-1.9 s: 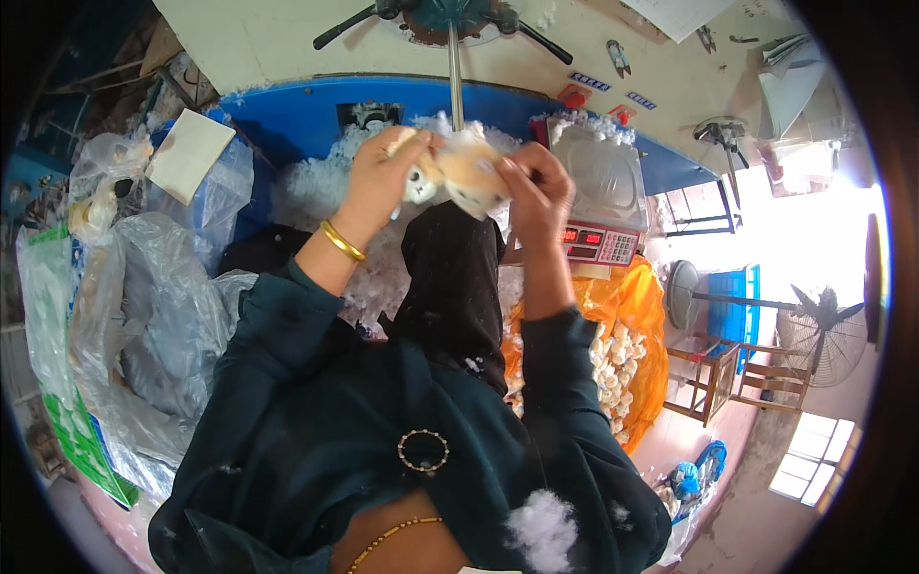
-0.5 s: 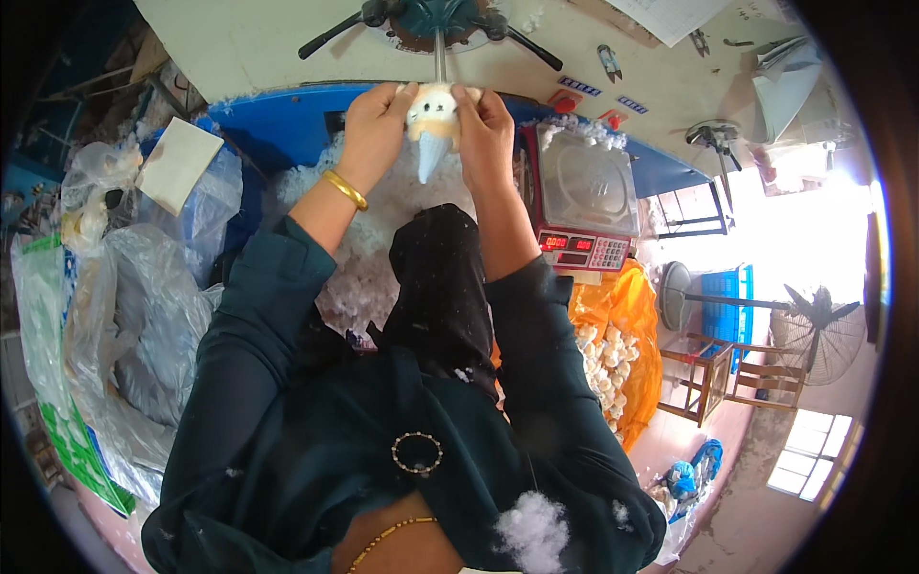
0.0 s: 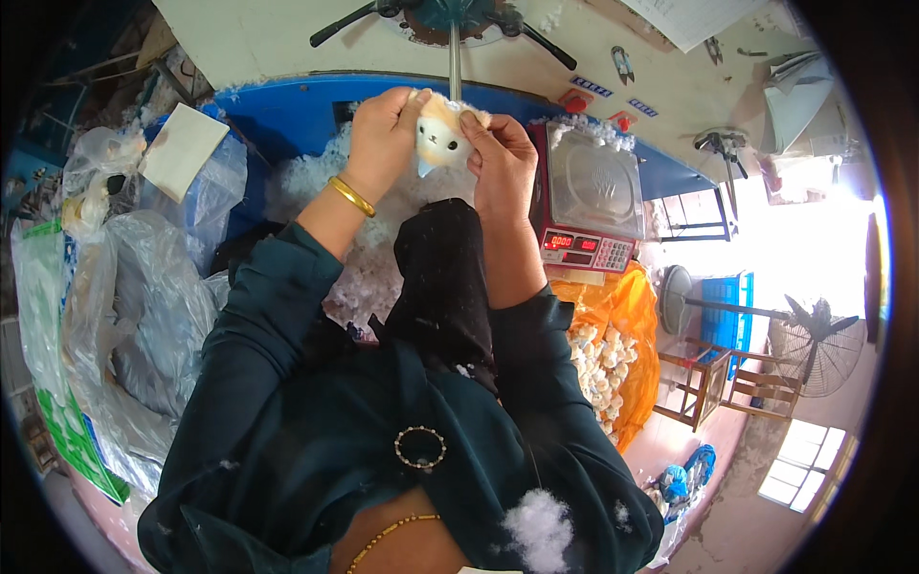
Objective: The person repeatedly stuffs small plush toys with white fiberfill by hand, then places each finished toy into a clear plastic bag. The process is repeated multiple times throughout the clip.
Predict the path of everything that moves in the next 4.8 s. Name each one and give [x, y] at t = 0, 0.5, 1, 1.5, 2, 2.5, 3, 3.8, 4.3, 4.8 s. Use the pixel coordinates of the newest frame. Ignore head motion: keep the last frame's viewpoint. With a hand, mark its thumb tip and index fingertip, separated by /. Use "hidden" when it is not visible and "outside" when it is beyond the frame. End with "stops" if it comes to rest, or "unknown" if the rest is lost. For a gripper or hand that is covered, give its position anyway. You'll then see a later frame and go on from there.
cream plush toy with blue cone: [441, 135] [435, 143] [485, 159] hidden hidden hidden hidden hidden hidden hidden
cream plush toy with blue cone: hidden hidden hidden hidden hidden [175, 339] [321, 231] [423, 190] [428, 207] [442, 196]
cream plush toy with blue cone: hidden hidden hidden hidden hidden hidden [297, 264] [367, 210] [387, 233] [391, 224]
left hand: [426, 94]/[419, 111] [422, 100]/[421, 120] [461, 154]/[462, 155] [124, 344]/[126, 347] [119, 259]/[116, 256] [149, 311]/[165, 329] [259, 193]/[304, 219] [406, 218]/[383, 180] [412, 179]/[409, 178] [430, 168]/[423, 170]
right hand: [467, 117]/[474, 125] [462, 120]/[466, 128] [517, 156]/[523, 138] [602, 323]/[609, 327] [584, 292]/[589, 293] [497, 222]/[497, 218] [340, 242]/[338, 211] [423, 194]/[439, 186] [436, 193]/[442, 187] [481, 163]/[474, 173]

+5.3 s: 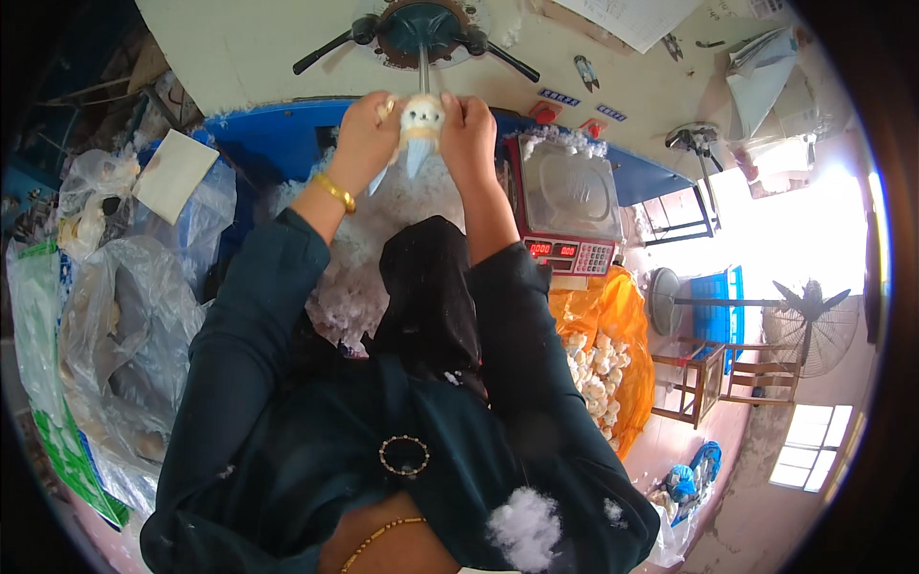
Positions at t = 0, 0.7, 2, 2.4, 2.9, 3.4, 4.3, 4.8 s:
cream plush toy with blue cone: [419, 125] [434, 155] [504, 267] hidden hidden hidden hidden hidden
cream plush toy with blue cone: [382, 172] hidden [368, 196] [410, 233] [410, 188] [417, 220] [424, 120] [418, 153]
left hand: [404, 103]/[402, 106] [416, 134]/[413, 129] [387, 163]/[403, 156] [408, 183]/[433, 166] [399, 199]/[396, 194] [401, 217]/[396, 208] [408, 90]/[414, 99] [401, 119]/[399, 126]
right hand: [443, 95]/[450, 109] [458, 116]/[464, 124] [513, 234]/[518, 232] [424, 213]/[413, 221] [406, 222]/[420, 198] [431, 203]/[431, 197] [440, 89]/[441, 102] [441, 129]/[451, 136]

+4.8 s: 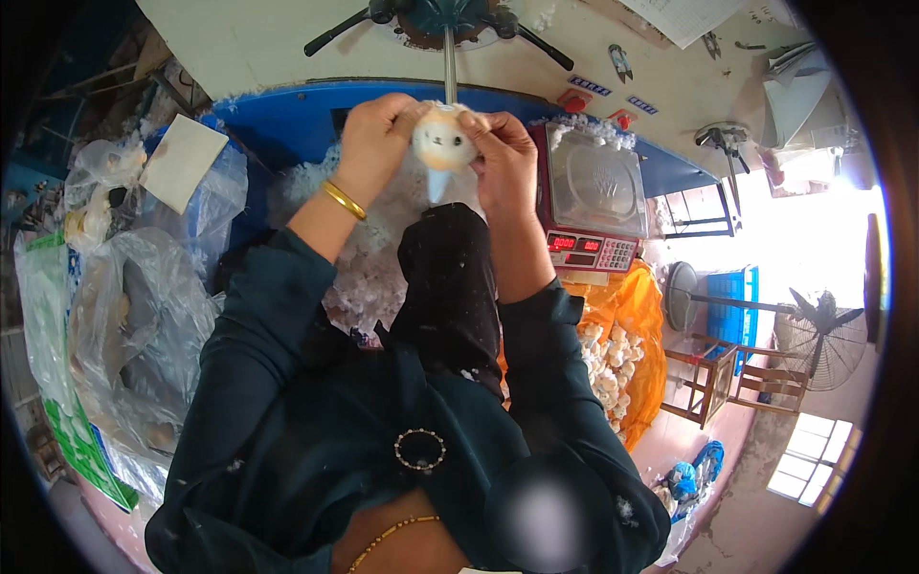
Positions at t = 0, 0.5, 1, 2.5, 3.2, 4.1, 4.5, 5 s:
cream plush toy with blue cone: [442, 142] [452, 157] [487, 156] hidden hidden hidden hidden hidden
cream plush toy with blue cone: hidden hidden hidden [155, 315] [367, 247] [447, 135] [451, 93] [458, 142]
cream plush toy with blue cone: hidden hidden hidden [178, 356] [335, 293] [411, 190] [416, 143] [422, 184]
left hand: [424, 105]/[421, 113] [425, 127]/[427, 142] [454, 162]/[449, 163] [148, 321]/[154, 317] [356, 245]/[354, 226] [437, 116]/[444, 133] [431, 81]/[420, 95] [437, 125]/[418, 135]
right hand: [467, 117]/[478, 125] [472, 132]/[485, 134] [520, 146]/[524, 135] [497, 240]/[495, 225] [377, 240]/[379, 218] [472, 109]/[470, 123] [469, 72]/[470, 86] [483, 120]/[492, 133]

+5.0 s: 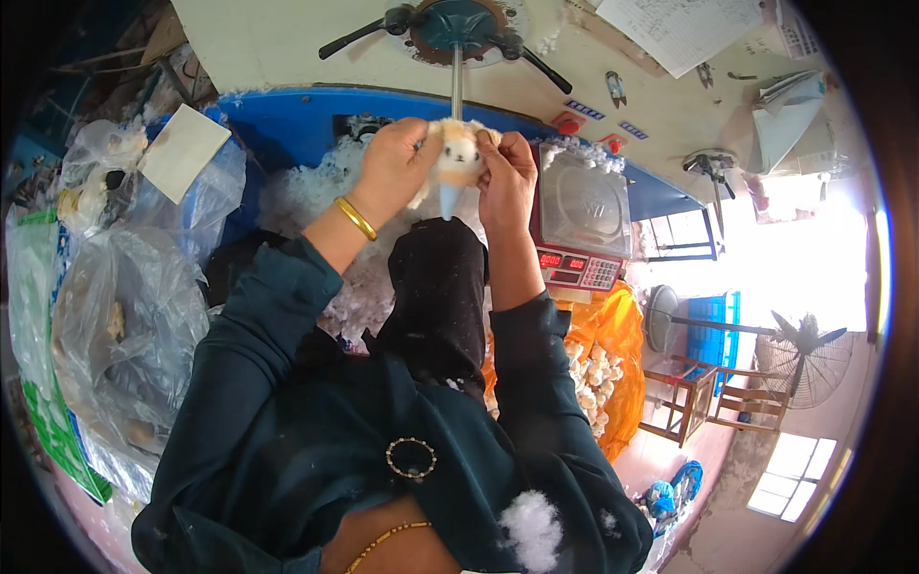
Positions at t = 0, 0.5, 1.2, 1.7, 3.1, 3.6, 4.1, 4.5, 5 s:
cream plush toy with blue cone: [458, 155] [462, 165] [457, 186] hidden hidden hidden hidden hidden hidden
cream plush toy with blue cone: [421, 192] [415, 207] [406, 228] [417, 241] [445, 131] [451, 116] [448, 137] [438, 165] [449, 173]
left hand: [440, 137]/[420, 145] [443, 154]/[427, 161] [431, 168]/[425, 173] [421, 154]/[449, 167] [433, 110]/[431, 119] [441, 91]/[439, 105] [441, 106]/[435, 117] [436, 121]/[423, 131] [437, 135]/[427, 139]
right hand: [483, 136]/[491, 148] [488, 139]/[492, 144] [491, 178]/[502, 184] [434, 278]/[456, 228] [465, 110]/[470, 122] [468, 90]/[465, 105] [468, 107]/[471, 120] [463, 137]/[474, 152] [469, 145]/[482, 151]

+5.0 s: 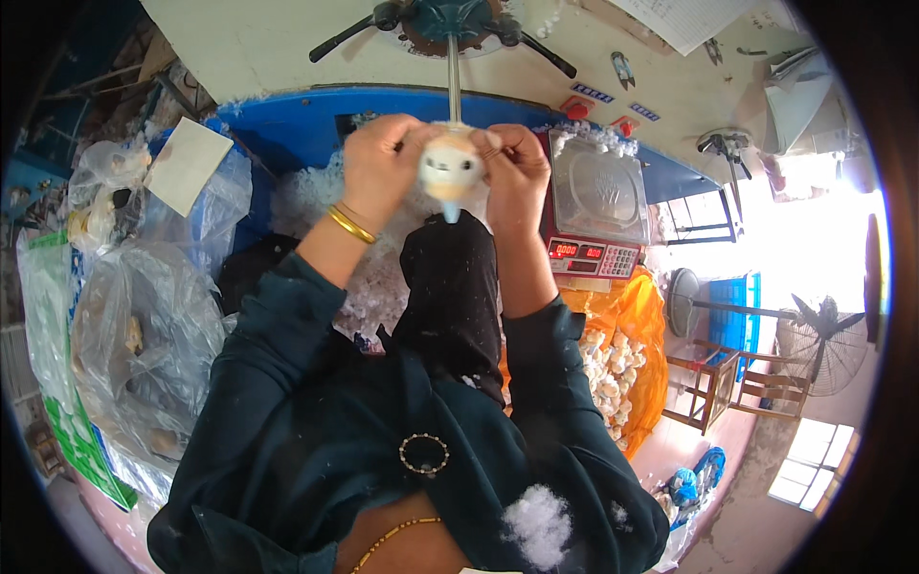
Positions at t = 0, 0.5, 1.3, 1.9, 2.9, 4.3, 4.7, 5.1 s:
cream plush toy with blue cone: [451, 168] [478, 164] hidden hidden hidden hidden hidden hidden
cream plush toy with blue cone: hidden hidden hidden [181, 327] [424, 232] [452, 154] [445, 159] [482, 174]
left hand: [435, 130]/[425, 135] [455, 157]/[446, 155] [142, 310]/[129, 304] [153, 303]/[175, 288] [414, 208]/[403, 208] [441, 123]/[429, 133] [428, 127]/[422, 133] [442, 174]/[435, 168]
right hand: [470, 137]/[484, 143] [503, 153]/[508, 144] [593, 298]/[599, 292] [473, 262]/[471, 243] [436, 204]/[438, 205] [479, 127]/[483, 138] [472, 134]/[480, 143] [509, 158]/[511, 153]

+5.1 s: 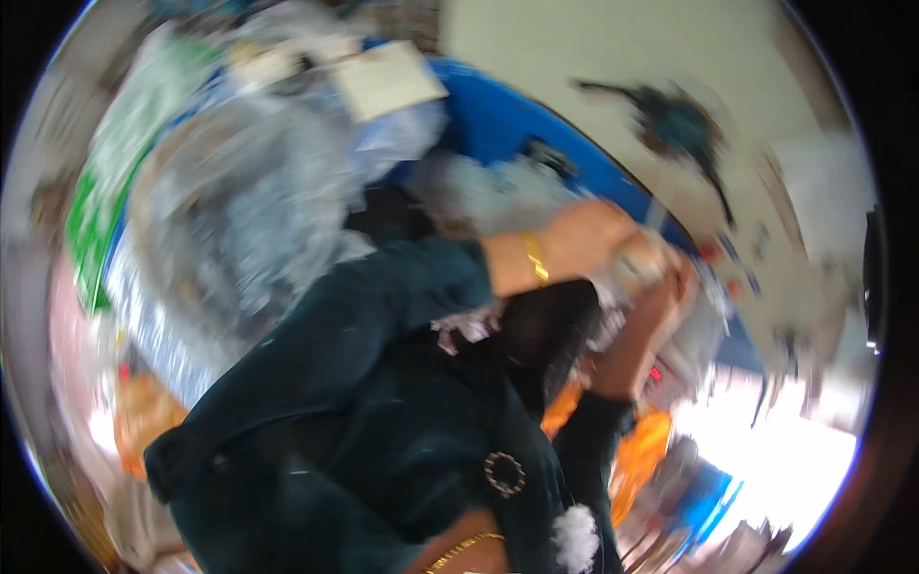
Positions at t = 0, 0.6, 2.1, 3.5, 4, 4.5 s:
cream plush toy with blue cone: hidden hidden [500, 247] [614, 260] [637, 208] [633, 214]
cream plush toy with blue cone: hidden hidden [435, 253] [560, 274] [593, 218] [589, 222]
left hand: [621, 244]/[616, 236] [218, 200]/[202, 192] [476, 218]/[493, 217] [618, 235]/[609, 235] [644, 176]/[640, 188] [638, 184]/[629, 196]
right hand: [662, 261]/[665, 259] [622, 427]/[624, 430] [512, 240]/[519, 230] [637, 249]/[630, 260] [665, 189]/[654, 194] [661, 197]/[656, 208]

